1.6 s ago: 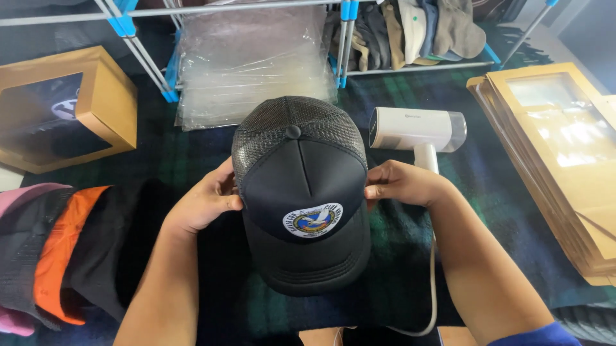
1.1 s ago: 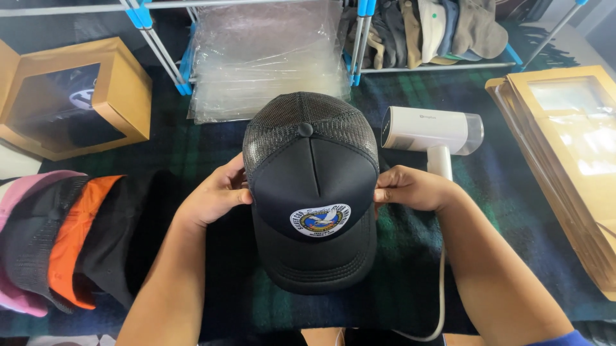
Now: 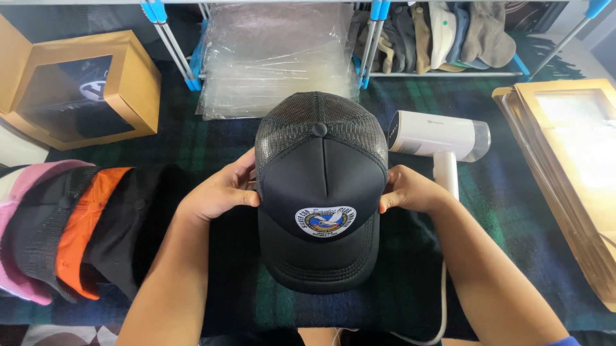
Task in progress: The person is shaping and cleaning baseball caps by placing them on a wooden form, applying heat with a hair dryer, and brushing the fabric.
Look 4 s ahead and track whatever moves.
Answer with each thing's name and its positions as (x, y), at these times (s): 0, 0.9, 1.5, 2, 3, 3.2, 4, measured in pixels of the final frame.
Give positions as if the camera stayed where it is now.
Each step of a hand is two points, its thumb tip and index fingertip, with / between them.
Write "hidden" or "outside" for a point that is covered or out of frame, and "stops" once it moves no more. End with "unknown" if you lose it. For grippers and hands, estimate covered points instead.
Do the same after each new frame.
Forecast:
left hand: (269, 208)/(274, 137) (269, 208)/(280, 144) (269, 206)/(281, 145) (269, 206)/(280, 143) (269, 206)/(279, 144) (257, 197)/(255, 129) (260, 193)/(261, 140)
right hand: (375, 210)/(363, 197) (380, 208)/(365, 195) (380, 208)/(366, 195) (382, 208)/(367, 193) (381, 208)/(366, 192) (386, 187)/(378, 164) (391, 182)/(377, 135)

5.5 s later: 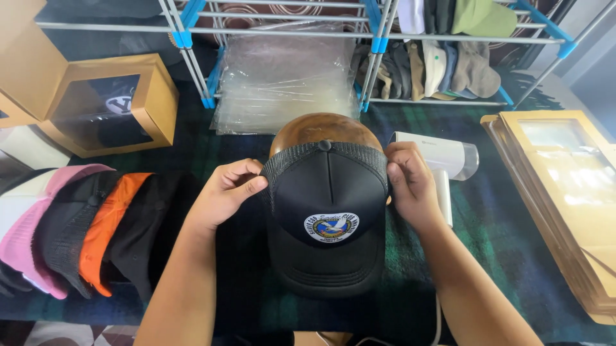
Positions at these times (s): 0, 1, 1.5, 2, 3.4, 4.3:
black mesh trucker cap with eagle patch: (326, 213) (333, 213) (329, 219) (358, 222) (258, 38) outside
left hand: (267, 180)/(267, 185) (308, 195)/(296, 152) (272, 186)/(278, 164) (284, 235)/(298, 218) (250, 75)/(245, 90) (215, 21)/(220, 20)
right hand: (392, 162)/(387, 169) (363, 213)/(365, 161) (394, 169)/(383, 156) (444, 159)/(420, 143) (381, 168)/(370, 169) (377, 184)/(366, 178)

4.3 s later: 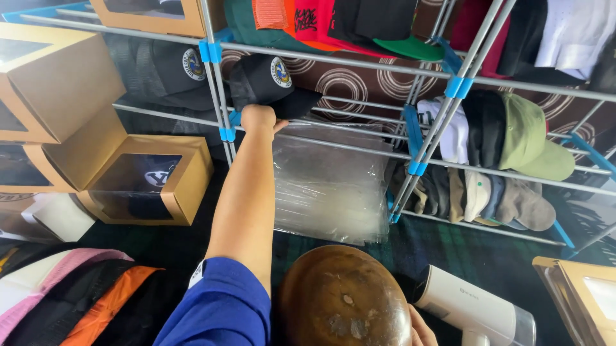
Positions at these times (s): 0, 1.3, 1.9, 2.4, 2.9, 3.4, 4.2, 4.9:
black mesh trucker cap with eagle patch: (268, 86) (265, 96) (263, 84) (256, 86) (265, 116) stops
black cap with white lettering and gold sticker: (154, 308) (154, 308) (154, 308) (154, 308) (154, 308) (154, 308) (205, 307) outside
left hand: (264, 117)/(268, 116) (309, 115)/(311, 116) (288, 117)/(290, 100) (297, 117)/(298, 117) (326, 132)/(322, 112) outside outside outside
right hand: (400, 316)/(388, 304) (394, 321)/(379, 314) unknown

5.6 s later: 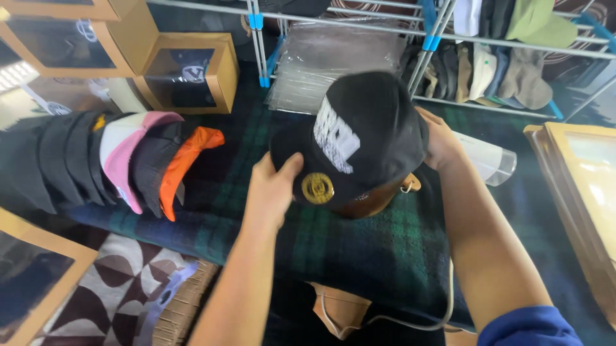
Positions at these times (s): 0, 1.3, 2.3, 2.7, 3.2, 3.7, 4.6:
black cap with white lettering and gold sticker: (354, 136) (349, 174) (357, 180) (359, 174) (360, 175) (358, 176) (370, 177)
wooden bristle brush: (410, 183) (423, 156) (437, 114) (428, 111) (440, 107) (435, 129) (444, 76)
left hand: (303, 153)/(302, 149) (327, 88)/(346, 92) (321, 124)/(334, 129) (325, 97)/(348, 97) (327, 99)/(350, 101) (325, 96)/(345, 102) (326, 102)/(352, 101)
right hand: (406, 115)/(399, 115) (406, 163)/(414, 157) (454, 125)/(446, 122) (439, 126)/(439, 121) (459, 125)/(454, 121) (449, 113)/(442, 111) (450, 123)/(459, 106)

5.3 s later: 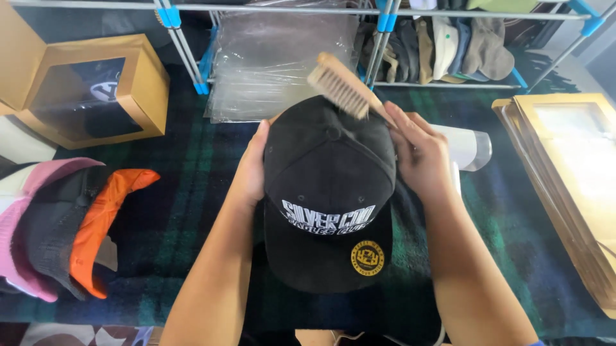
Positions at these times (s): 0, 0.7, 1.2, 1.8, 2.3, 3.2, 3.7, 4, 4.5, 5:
black cap with white lettering and gold sticker: (329, 192) (331, 192) (322, 194) (321, 192) (321, 193) (320, 194) (310, 198) (308, 198) (308, 203) (306, 203)
wooden bristle brush: (358, 91) (396, 112) (400, 144) (440, 136) (435, 176) (480, 164) (408, 130) (470, 66) (306, 49) (166, 142)
left hand: (273, 114)/(299, 107) (291, 110)/(318, 119) (279, 117)/(305, 124) (262, 118)/(290, 120) (259, 124)/(289, 115) (260, 122)/(290, 113) (257, 121)/(291, 111) (256, 120)/(289, 112) (257, 123)/(286, 111) (209, 109)/(220, 86)
right hand: (391, 127)/(386, 108) (419, 143)/(415, 118) (397, 141)/(400, 143) (490, 131)/(471, 161) (453, 161)/(441, 161) (584, 167)/(532, 157) (430, 178)/(421, 164) (516, 121)/(503, 87) (372, 34)/(331, 37) (267, 125)/(254, 90)

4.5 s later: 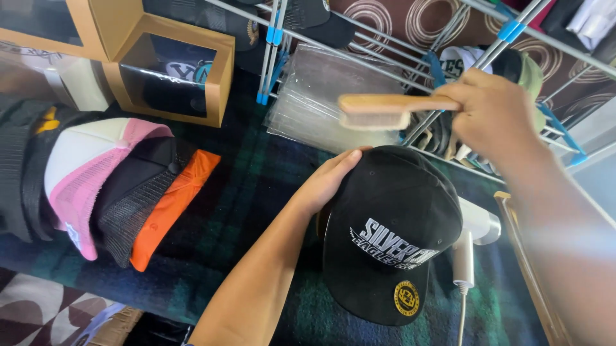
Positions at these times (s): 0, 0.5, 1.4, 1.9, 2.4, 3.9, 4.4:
black cap with white lettering and gold sticker: (390, 233) (387, 232) (391, 224) (404, 225) (402, 225) (414, 230) (435, 234)
wooden bristle brush: (404, 107) (279, 142) (355, 130) (356, 124) (349, 148) (344, 224) (352, 171)
left hand: (358, 152)/(372, 148) (332, 128)/(344, 113) (341, 145)/(338, 138) (330, 145)/(336, 134) (335, 151)/(339, 148) (343, 275)/(321, 240) (349, 208)/(329, 178)
right hand: (469, 116)/(428, 105) (375, 157)/(368, 126) (457, 227)/(442, 169) (468, 229)/(444, 165) (472, 229)/(445, 167) (456, 206)/(445, 171) (472, 236)/(453, 200)

